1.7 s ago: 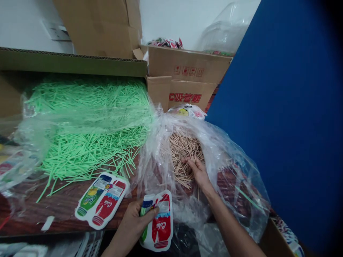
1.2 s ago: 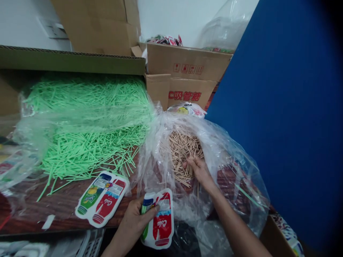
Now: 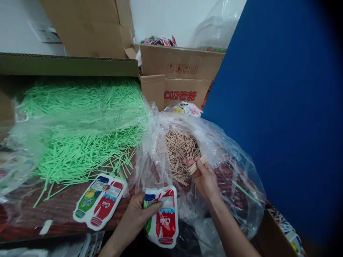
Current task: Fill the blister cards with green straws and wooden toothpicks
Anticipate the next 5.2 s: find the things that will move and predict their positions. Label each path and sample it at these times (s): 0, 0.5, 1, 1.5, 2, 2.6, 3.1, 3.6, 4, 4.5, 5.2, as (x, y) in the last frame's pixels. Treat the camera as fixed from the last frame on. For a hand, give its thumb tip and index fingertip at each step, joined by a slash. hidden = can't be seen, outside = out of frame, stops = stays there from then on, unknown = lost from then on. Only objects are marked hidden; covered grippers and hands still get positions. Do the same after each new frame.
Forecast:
cola and lime bottle-shaped pack: (161, 216) (167, 220) (166, 216) (163, 204) (166, 197) (162, 196) (159, 197) (158, 198) (158, 200) (165, 205) (165, 206)
bunch of tan wooden sticks: (197, 165) (184, 173) (182, 178) (168, 195) (171, 188) (167, 185) (163, 184) (161, 186) (160, 187) (171, 193) (171, 193)
left hand: (164, 204)/(164, 207) (169, 206)/(169, 209) (168, 203)/(169, 202) (164, 193)/(165, 190) (167, 195)/(164, 185) (165, 187)/(165, 186) (163, 189)/(162, 186) unknown
right hand: (198, 161)/(195, 160) (185, 168)/(183, 167) (178, 177)/(174, 177) (174, 184)/(166, 172) (167, 195)/(167, 186) (167, 194)/(171, 193) (175, 182)/(175, 185) (183, 162)/(182, 164) (187, 162)/(186, 164) (183, 157)/(182, 152) (172, 177)/(171, 183)

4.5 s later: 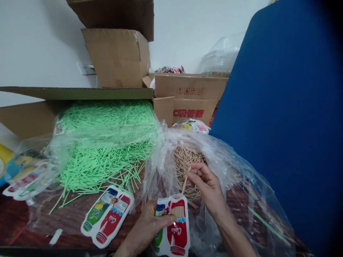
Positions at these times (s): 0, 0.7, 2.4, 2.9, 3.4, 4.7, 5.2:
cola and lime bottle-shaped pack: (171, 226) (172, 226) (246, 190) stops
left hand: (176, 216)/(178, 211) (178, 217)/(177, 212) (99, 210)/(101, 204) (95, 210)/(95, 202) (95, 209)/(95, 202) (94, 211)/(96, 203) (100, 204)/(100, 199)
right hand: (190, 173)/(190, 168) (180, 193)/(178, 200) (175, 207)/(171, 202) unknown

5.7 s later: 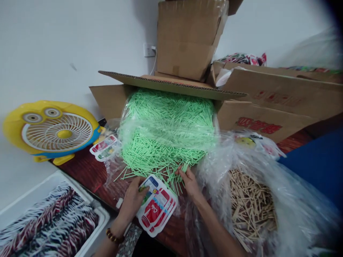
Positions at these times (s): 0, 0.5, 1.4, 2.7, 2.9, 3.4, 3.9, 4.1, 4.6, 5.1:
cola and lime bottle-shaped pack: (153, 204) (147, 196) (153, 210) (149, 209) (149, 209) (147, 210) (174, 226) (179, 231) (185, 239) (188, 229)
bunch of green straws: (182, 171) (180, 173) (189, 174) (189, 168) (189, 167) (191, 179) (190, 184) (202, 183) (196, 195) (190, 193)
left hand: (148, 187)/(148, 183) (144, 183)/(141, 182) (151, 189)/(150, 188) (146, 192)/(144, 193) (146, 192)/(144, 193) (144, 192)/(142, 191) (172, 201)/(168, 206) (173, 203)/(167, 215) (177, 204)/(170, 217) (177, 205)/(178, 205)
right hand: (180, 171)/(179, 170) (178, 175)/(175, 177) (189, 170)/(188, 167) (186, 173)/(180, 172) (186, 169)/(183, 169) (188, 175)/(186, 174) (188, 186)/(186, 188) (202, 178)/(199, 176) (197, 190)/(193, 192) (188, 196)/(184, 193)

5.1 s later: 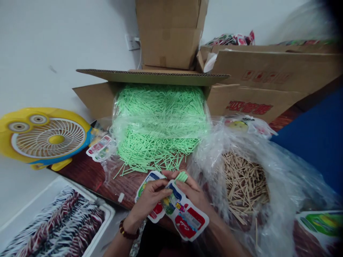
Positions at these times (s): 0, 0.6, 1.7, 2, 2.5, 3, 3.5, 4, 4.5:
cola and lime bottle-shaped pack: (184, 211) (176, 205) (185, 191) (190, 195) (200, 210) (217, 225) (212, 224) (209, 222) (211, 225)
bunch of green straws: (181, 178) (169, 189) (177, 184) hidden hidden hidden hidden hidden hidden
left hand: (172, 191)/(173, 191) (170, 179)/(171, 179) (179, 188)/(180, 185) (190, 190)/(187, 182) (206, 204)/(202, 203) (224, 218)/(217, 220) (218, 216)/(209, 218) (215, 212)/(208, 216) (217, 215)/(210, 219)
right hand: (179, 181)/(176, 179) (178, 194)/(172, 168) (188, 181)/(188, 185) (195, 186)/(194, 189) (208, 199)/(210, 204) (244, 182)/(240, 185) (238, 174)/(235, 173) (247, 175)/(243, 180) (258, 189)/(251, 188)

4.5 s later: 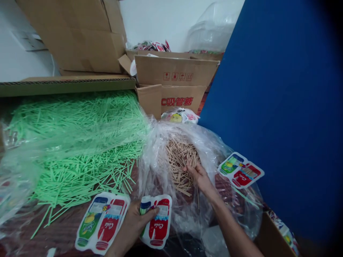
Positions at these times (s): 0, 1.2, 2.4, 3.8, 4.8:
cola and lime bottle-shaped pack: (155, 221) (166, 216) (165, 209) (159, 187) (159, 188)
bunch of tan wooden sticks: (191, 165) (194, 172) (182, 178) (163, 183) (166, 180)
left hand: (159, 208)/(156, 214) (170, 202)/(169, 205) (167, 197)/(166, 199) (163, 180)/(163, 179) (161, 180)/(159, 177)
right hand: (189, 166)/(187, 167) (196, 167)/(194, 166) (183, 172)/(180, 171) (173, 175)/(166, 168) (165, 186)/(164, 177)

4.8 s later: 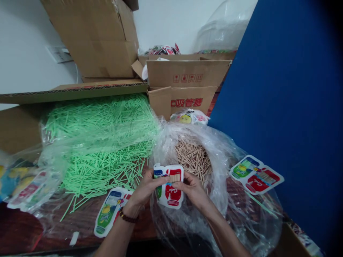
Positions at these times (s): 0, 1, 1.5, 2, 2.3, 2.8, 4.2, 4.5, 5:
cola and lime bottle-shaped pack: (169, 186) (255, 179) (241, 173) stops
cola and lime bottle-shaped pack: (115, 212) (115, 212) (115, 212) (115, 212) (115, 212) (112, 215) (107, 216) stops
bunch of tan wooden sticks: (175, 178) (267, 180) hidden hidden hidden hidden hidden hidden hidden
left hand: (171, 178)/(169, 176) (169, 183)/(168, 174) (122, 190)/(121, 185) unknown
right hand: (175, 184)/(173, 175) (261, 180)/(263, 177) (231, 177)/(232, 175) (136, 183)/(135, 186) (125, 185)/(124, 174) (121, 174)/(121, 171) (129, 171)/(128, 171) (135, 173)/(130, 166) (134, 169)/(132, 171)

